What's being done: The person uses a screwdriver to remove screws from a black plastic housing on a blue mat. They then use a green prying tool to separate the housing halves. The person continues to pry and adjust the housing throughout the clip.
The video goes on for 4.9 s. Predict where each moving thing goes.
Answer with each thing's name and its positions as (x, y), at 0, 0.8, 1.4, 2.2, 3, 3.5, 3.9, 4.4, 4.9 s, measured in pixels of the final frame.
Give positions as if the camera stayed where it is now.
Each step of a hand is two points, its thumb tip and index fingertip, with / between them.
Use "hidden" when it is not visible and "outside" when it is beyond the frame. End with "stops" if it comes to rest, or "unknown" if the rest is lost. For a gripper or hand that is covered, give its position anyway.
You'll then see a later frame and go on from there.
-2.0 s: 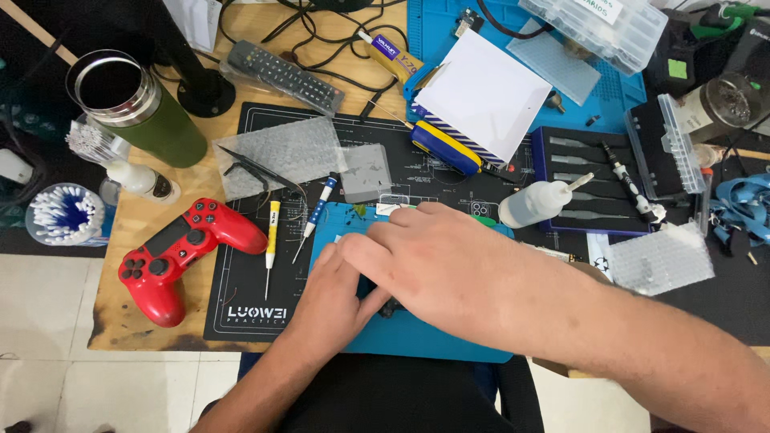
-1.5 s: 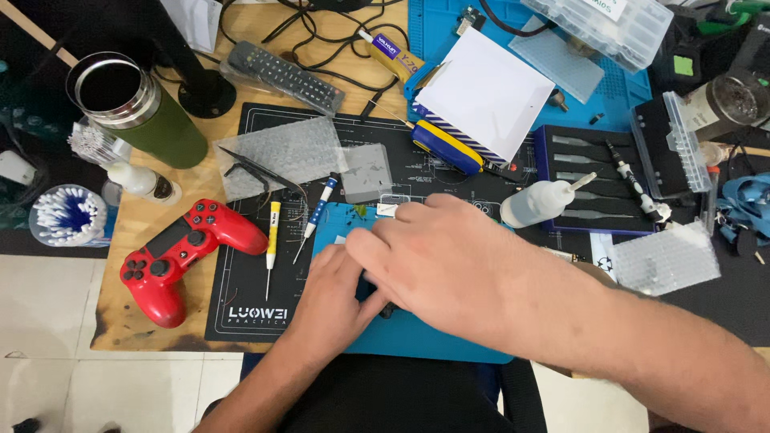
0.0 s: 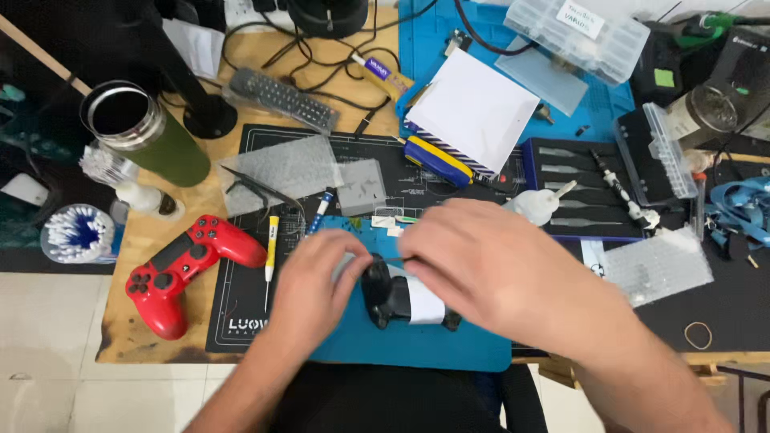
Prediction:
black game controller with white paper band: (415, 301) (415, 301) (411, 295) (413, 289) (416, 286) stops
black and orange screwdriver: hidden (510, 312) (430, 311) hidden hidden hidden hidden hidden hidden
left hand: (368, 258)/(360, 256) (356, 242)/(359, 226) (394, 291)/(380, 251) (392, 288)/(377, 262) stops
right hand: (406, 267)/(412, 265) (499, 324)/(527, 294) (426, 316)/(425, 310) (396, 338)/(398, 343) (398, 347)/(368, 331) (382, 355)/(383, 322) (372, 372)/(396, 326) (399, 348)/(386, 339) (405, 346)/(394, 341)

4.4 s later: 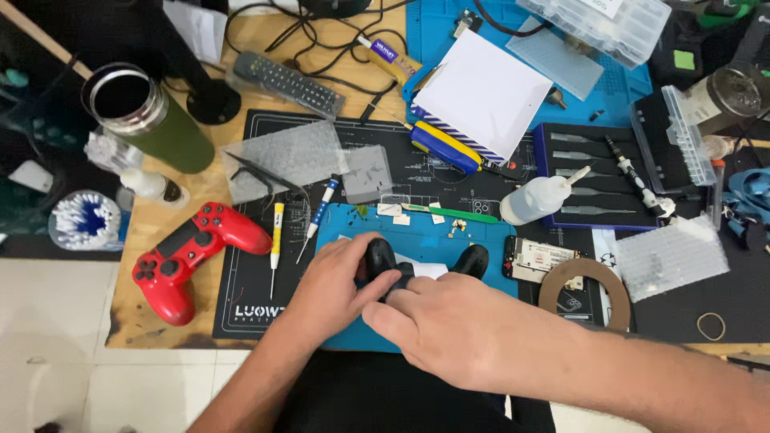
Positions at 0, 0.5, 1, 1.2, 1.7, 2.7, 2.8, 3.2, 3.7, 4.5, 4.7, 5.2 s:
black game controller with white paper band: (423, 272) (424, 270) (422, 270) (423, 272) (422, 270) (419, 269) (402, 264) (402, 263) (412, 268) (404, 266) (405, 266) (408, 271)
left hand: (396, 277)/(383, 250) (395, 276)/(382, 248) (396, 277)/(382, 252) (397, 277)/(383, 251) (396, 277)/(383, 248) (396, 277)/(382, 251) (395, 276)/(382, 246) (393, 276)/(382, 245) (397, 278)/(382, 247) (396, 276)/(382, 249) (396, 276)/(384, 250) (381, 270)/(377, 224)
right hand: (404, 334)/(391, 325) (410, 332)/(399, 327) (406, 336)/(389, 315) (412, 329)/(388, 314) (406, 335)/(390, 329) (408, 334)/(400, 337) (390, 334)/(409, 312) (384, 340)/(408, 313) (413, 327)/(399, 315) (409, 316)/(390, 305) (409, 317)/(401, 320) (433, 319)/(407, 320)

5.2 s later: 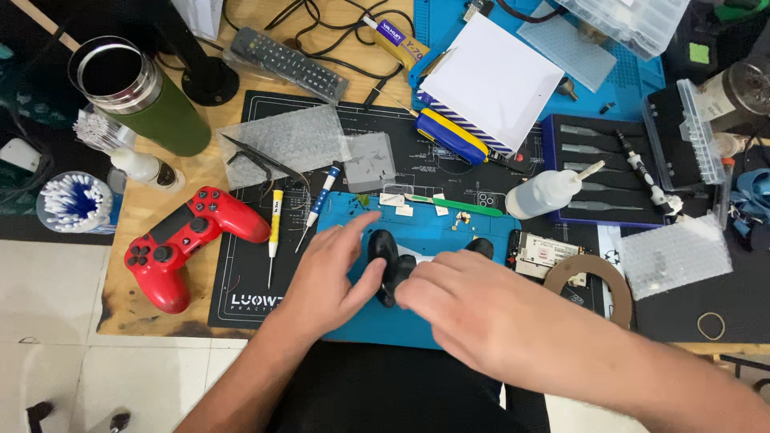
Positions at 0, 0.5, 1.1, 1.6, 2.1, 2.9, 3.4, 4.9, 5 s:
black game controller with white paper band: (411, 265) (425, 278) stops
black and orange screwdriver: hidden (465, 288) (497, 284) (496, 285) (461, 306) (485, 286) (554, 313) (493, 288) (498, 288)
left hand: (382, 262)/(380, 215) (397, 298)/(387, 296) (390, 294)/(382, 301) (390, 291)/(381, 295) (391, 283)/(380, 279) (374, 159)/(366, 167) (406, 246)/(401, 238) (406, 284)/(391, 257) (408, 287)/(386, 270)
right hand: (436, 315)/(410, 315) (461, 295)/(461, 291) (491, 291)/(499, 275) (489, 292)/(499, 279) (451, 318)/(452, 301) (474, 295)/(479, 280) (537, 314)/(557, 306) (463, 291)/(479, 239) (469, 281)/(488, 255)

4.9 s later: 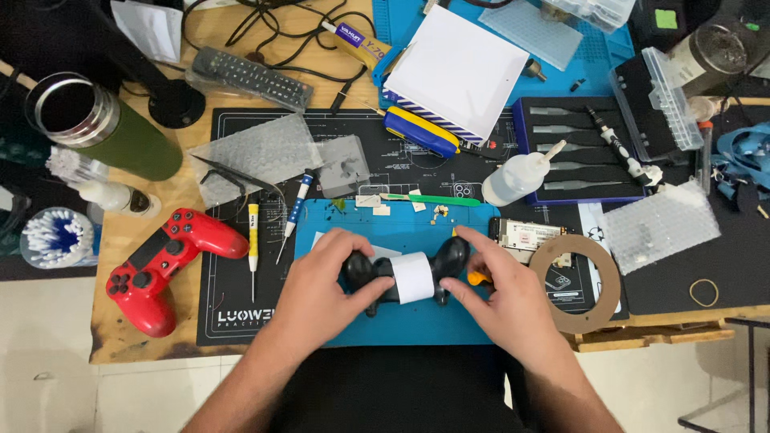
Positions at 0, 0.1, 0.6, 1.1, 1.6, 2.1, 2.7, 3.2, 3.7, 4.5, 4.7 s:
black and orange screwdriver: (476, 278) (480, 277) (478, 278) (454, 211) (494, 235) (488, 313) (494, 305) (480, 293) (497, 309) (455, 294) (449, 296)
green prying tool: (433, 200) (433, 200) (433, 200) (429, 197) (456, 204) (466, 306) (466, 289) (458, 285) (465, 290) (419, 270) (415, 269)
left hand: (388, 283)/(370, 258) (390, 286)/(366, 272) (386, 294)/(377, 278) (409, 312)/(385, 288) (410, 303)/(404, 264) (412, 305)/(396, 251) (402, 302)/(411, 274) (402, 306)/(395, 270) (401, 286)/(388, 281) (392, 263)/(384, 267) (391, 263)/(383, 267)
right hand: (447, 284)/(459, 231) (451, 274)/(468, 245) (444, 273)/(451, 273) (444, 210)/(442, 191) (476, 224)/(483, 216) (453, 314)/(458, 306) (463, 303)/(464, 307) (455, 299)/(456, 299) (467, 315)/(448, 272) (440, 296)/(419, 266) (439, 297)/(417, 265)

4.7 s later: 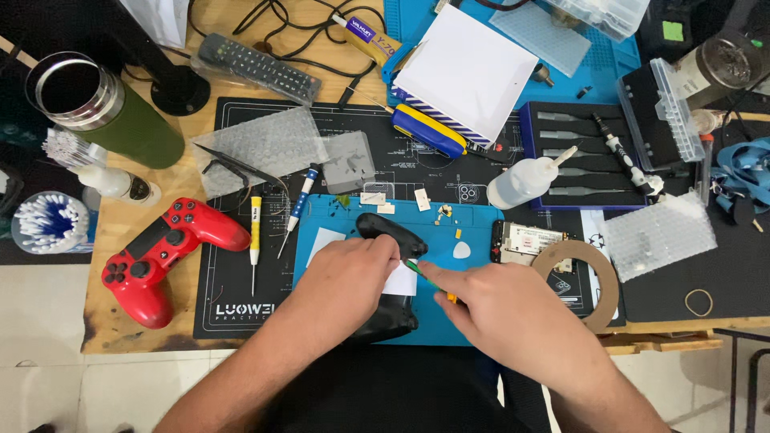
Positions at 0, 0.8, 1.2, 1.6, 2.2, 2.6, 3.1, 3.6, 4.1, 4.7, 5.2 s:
black game controller with white paper band: (397, 279) (395, 280) (394, 281) (395, 281) (404, 298) (409, 313) (410, 316) (407, 319) (405, 317) stops
black and orange screwdriver: (452, 297) (463, 291) (468, 253) (450, 240) (457, 239) (460, 247) (462, 253) (469, 274) (486, 259) (505, 240) (504, 240)
green prying tool: (420, 269) (431, 272) (441, 254) (423, 252) (432, 268) (436, 284) (436, 289) (439, 298) (428, 307) (424, 301) (421, 299)
left hand: (394, 263)/(385, 266) (389, 266)/(383, 274) (374, 274)/(375, 273) (373, 270)/(383, 262) (383, 286)/(397, 277) (394, 294)/(407, 292) (395, 296)/(412, 296) (396, 301)/(412, 303) (395, 307)/(390, 307) (393, 302)/(389, 305) (404, 299)/(399, 302)
right hand: (442, 299)/(421, 265) (447, 294)/(426, 266) (448, 265)/(432, 255) (438, 247)/(419, 251) (450, 254)/(424, 272) (450, 274)/(457, 284) (450, 278)/(458, 290) (457, 284)/(475, 295) (470, 304)/(470, 315) (436, 288)/(451, 300) (437, 289)/(448, 299)

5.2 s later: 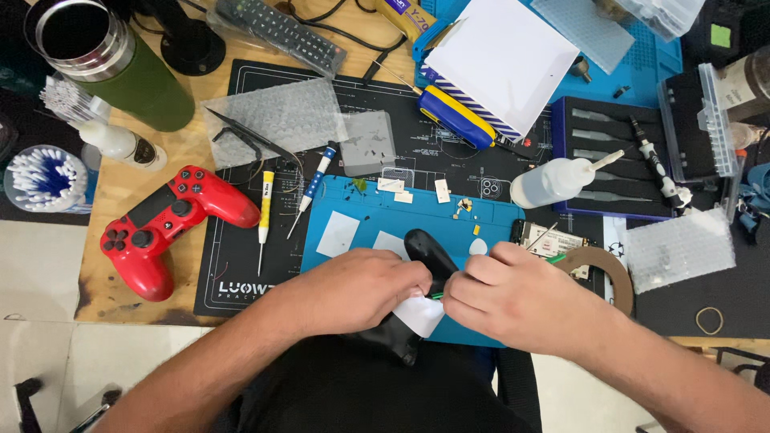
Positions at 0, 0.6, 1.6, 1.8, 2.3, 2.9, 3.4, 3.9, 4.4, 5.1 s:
black game controller with white paper band: (415, 310) (416, 310) (408, 282) (409, 282) (415, 283) (410, 277) (410, 277) (409, 277) (417, 302) (414, 305)
black and orange screwdriver: (533, 243) (530, 242) (466, 299) (473, 300) (534, 278) (490, 282) (488, 290) (491, 292) (500, 304) (459, 316)
green prying tool: (438, 296) (439, 293) (430, 290) (438, 288) (500, 262) (454, 277) (453, 284) (454, 287) (467, 300) (444, 306)
left hand: (419, 294)/(413, 296) (420, 290)/(413, 293) (374, 258)/(383, 213) (378, 256)/(392, 224) (387, 236)/(380, 221) (392, 269)/(401, 258) (390, 287)/(408, 273) (383, 294)/(394, 237) (394, 295)/(400, 289) (409, 334)/(403, 281)
right hand: (456, 287)/(466, 298) (455, 283)/(468, 296) (435, 296)/(436, 296) (443, 295)/(444, 296) (506, 274)/(502, 269) (465, 291)/(464, 271) (466, 298)/(463, 287) (470, 299)/(467, 288) (478, 312)/(477, 302) (462, 321)/(463, 313)

